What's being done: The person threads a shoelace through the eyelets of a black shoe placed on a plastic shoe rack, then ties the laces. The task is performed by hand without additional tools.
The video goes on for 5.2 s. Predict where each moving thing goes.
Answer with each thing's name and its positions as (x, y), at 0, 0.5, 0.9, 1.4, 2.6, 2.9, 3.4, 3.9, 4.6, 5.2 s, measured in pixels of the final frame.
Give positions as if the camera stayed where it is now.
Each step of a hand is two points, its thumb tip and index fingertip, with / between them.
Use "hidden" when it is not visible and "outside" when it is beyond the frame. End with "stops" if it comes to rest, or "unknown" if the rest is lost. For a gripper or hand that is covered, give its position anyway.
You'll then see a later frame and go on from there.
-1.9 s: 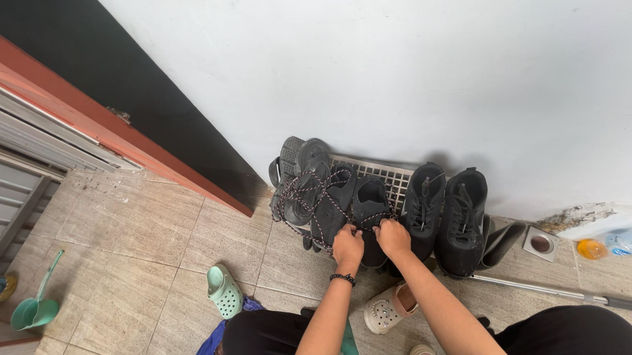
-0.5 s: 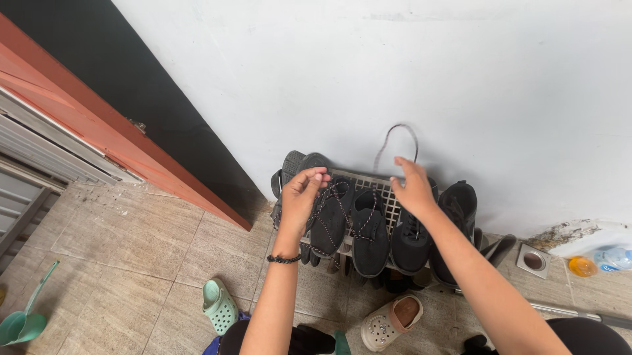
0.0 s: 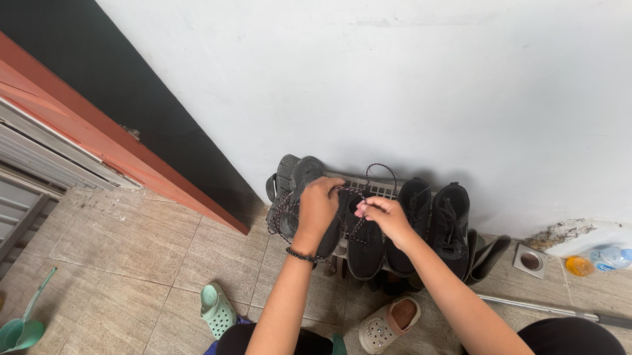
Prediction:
black speckled shoelace: (357, 209) (359, 218) (365, 232) (371, 227) (370, 221) (367, 224) (361, 235) stops
left hand: (335, 187)/(340, 181) (323, 175)/(324, 167) (359, 196)/(364, 190) (360, 238)/(367, 236) (372, 230)/(373, 223) (368, 232)/(368, 228) (353, 237)/(354, 234) (356, 244)/(354, 241) (352, 249)/(354, 244) (353, 249)/(353, 242)
right hand: (364, 208)/(358, 207) (388, 246)/(382, 250) (388, 212)/(374, 212) (397, 196)/(395, 192) (379, 219)/(375, 223) (377, 223)/(375, 223) (381, 227)/(377, 226) (377, 240)/(374, 238) (374, 245)/(370, 238) (370, 249)/(371, 247)

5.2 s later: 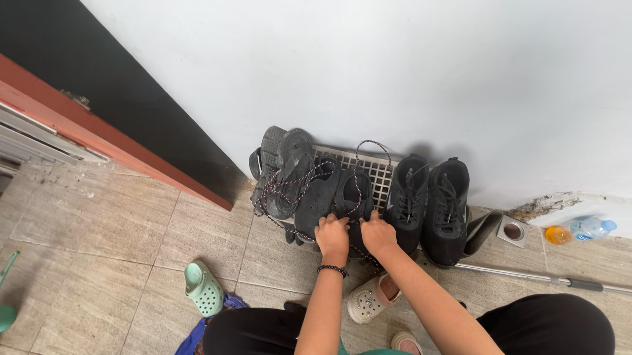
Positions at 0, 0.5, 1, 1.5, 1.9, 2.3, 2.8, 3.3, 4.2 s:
black speckled shoelace: (354, 208) (361, 207) (372, 221) (375, 236) (365, 226) stops
left hand: (347, 225)/(347, 218) (358, 216)/(358, 213) (364, 210)/(350, 192) (356, 206)/(354, 197) (364, 202)/(358, 191) (363, 202)/(356, 191) (362, 203)/(356, 194) (366, 207)/(361, 197) (364, 210)/(359, 196)
right hand: (364, 225)/(365, 222) (369, 220)/(365, 217) (389, 212)/(385, 212) (393, 216)/(389, 218) (371, 221)/(369, 224) stops

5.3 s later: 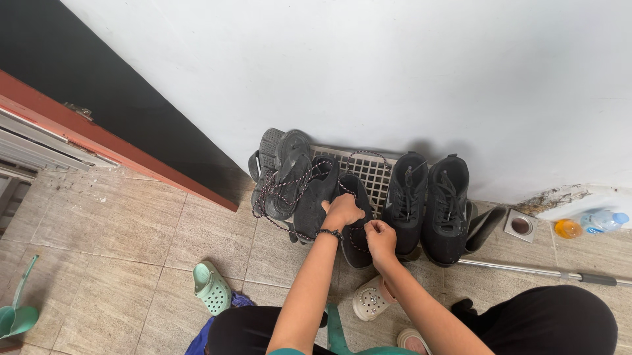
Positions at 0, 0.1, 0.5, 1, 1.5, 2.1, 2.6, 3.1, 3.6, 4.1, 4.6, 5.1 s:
black speckled shoelace: (358, 229) (359, 228) (360, 227) (361, 227) (362, 230) (360, 228) (361, 227) (361, 227) (360, 226) (358, 228) (368, 215) (362, 214)
left hand: (362, 217)/(353, 209) (364, 215)/(353, 203) (363, 212)/(349, 197) (363, 216)/(351, 199) (357, 221)/(356, 210) (361, 217)/(350, 204) (360, 219)/(351, 201) (359, 219)/(350, 204) (358, 218)/(349, 201) (355, 219)/(351, 199) (356, 217)/(353, 201) (384, 260)/(342, 228)
right hand: (367, 224)/(365, 226) (367, 224)/(365, 226) (366, 223)/(366, 223) (367, 223)/(368, 225) (367, 226)/(367, 229) (366, 226)/(365, 225) (367, 223)/(371, 221) (366, 219)/(371, 219) (366, 224)/(368, 222) (364, 222)/(367, 220) (375, 174)/(374, 177) (372, 182)/(368, 182)

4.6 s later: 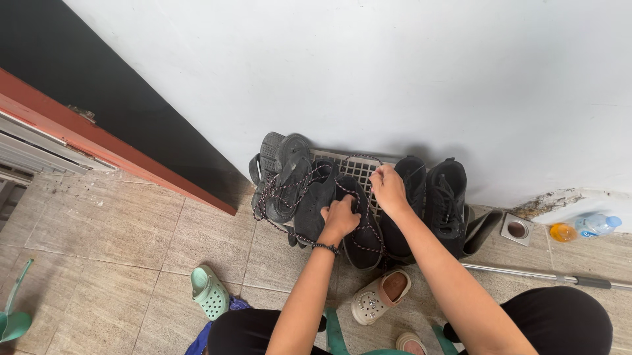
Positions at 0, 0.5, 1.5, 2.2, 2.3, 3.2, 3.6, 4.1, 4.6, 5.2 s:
black sneaker: (358, 223) (356, 219) (359, 209) (361, 211) stops
black speckled shoelace: (367, 215) (362, 213) (392, 203) (374, 207) (375, 206) (379, 208) (379, 211) (379, 207) (382, 205) (381, 201)
left hand: (355, 217)/(353, 201) (384, 259)/(342, 228) (356, 253)/(336, 222) (352, 244)/(348, 237) (353, 244)/(349, 236) (362, 226)/(347, 203) (357, 239)/(343, 217) (354, 225)/(356, 219) (362, 232)/(350, 210) (361, 235)/(346, 200)
right hand: (374, 174)/(374, 177) (371, 182)/(368, 182) outside (383, 215)/(382, 214) (393, 211)/(389, 208) (394, 203)/(397, 200) (405, 196)/(408, 195) (402, 197)/(405, 195) (409, 192)/(413, 192) (407, 194)/(409, 191)

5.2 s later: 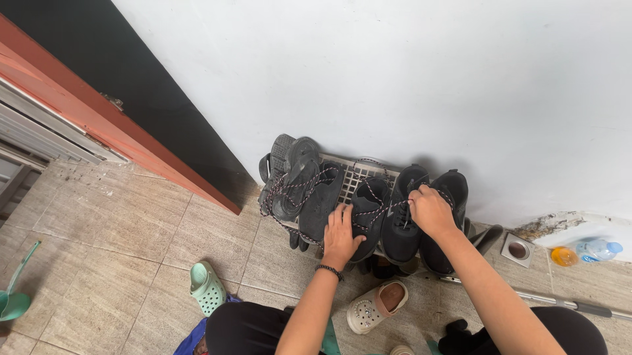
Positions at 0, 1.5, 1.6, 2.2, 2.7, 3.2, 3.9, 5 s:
black sneaker: (367, 217) (359, 221) (360, 221) (360, 220) (359, 223) stops
black speckled shoelace: (385, 208) (373, 215) (373, 215) (373, 215) (366, 217) (366, 221) (365, 216) (360, 224)
left hand: (363, 239)/(350, 203) (354, 219)/(358, 209) (354, 218)/(358, 209) (352, 229)/(351, 213) (356, 224)/(356, 212) (351, 222)/(357, 210) (355, 197)/(356, 195) (325, 141)/(329, 137)
right hand: (411, 201)/(413, 198) (362, 253)/(354, 234) (362, 252)/(353, 234) (359, 250)/(361, 235) (363, 223)/(366, 222) (367, 224)/(370, 224) (362, 228)/(368, 227) (424, 144)/(420, 137)

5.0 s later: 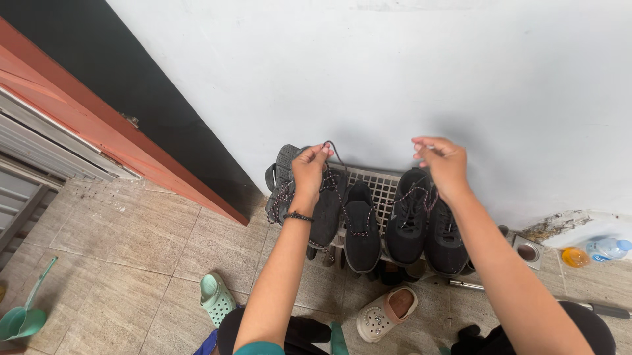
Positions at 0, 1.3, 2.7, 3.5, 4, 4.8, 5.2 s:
black speckled shoelace: (361, 227) (360, 231) (349, 216) (362, 223) stops
left hand: (326, 148)/(330, 145) (265, 186)/(244, 181) (361, 229)/(359, 223) (354, 220)/(359, 216) (353, 221)/(357, 212) (339, 225)/(342, 219) (340, 224)/(343, 218)
right hand: (420, 148)/(416, 142) (416, 159)/(413, 157) (349, 212)/(347, 211) (363, 222)/(363, 220) (360, 225)/(359, 224) (370, 225)/(371, 226) (370, 225)/(371, 225)

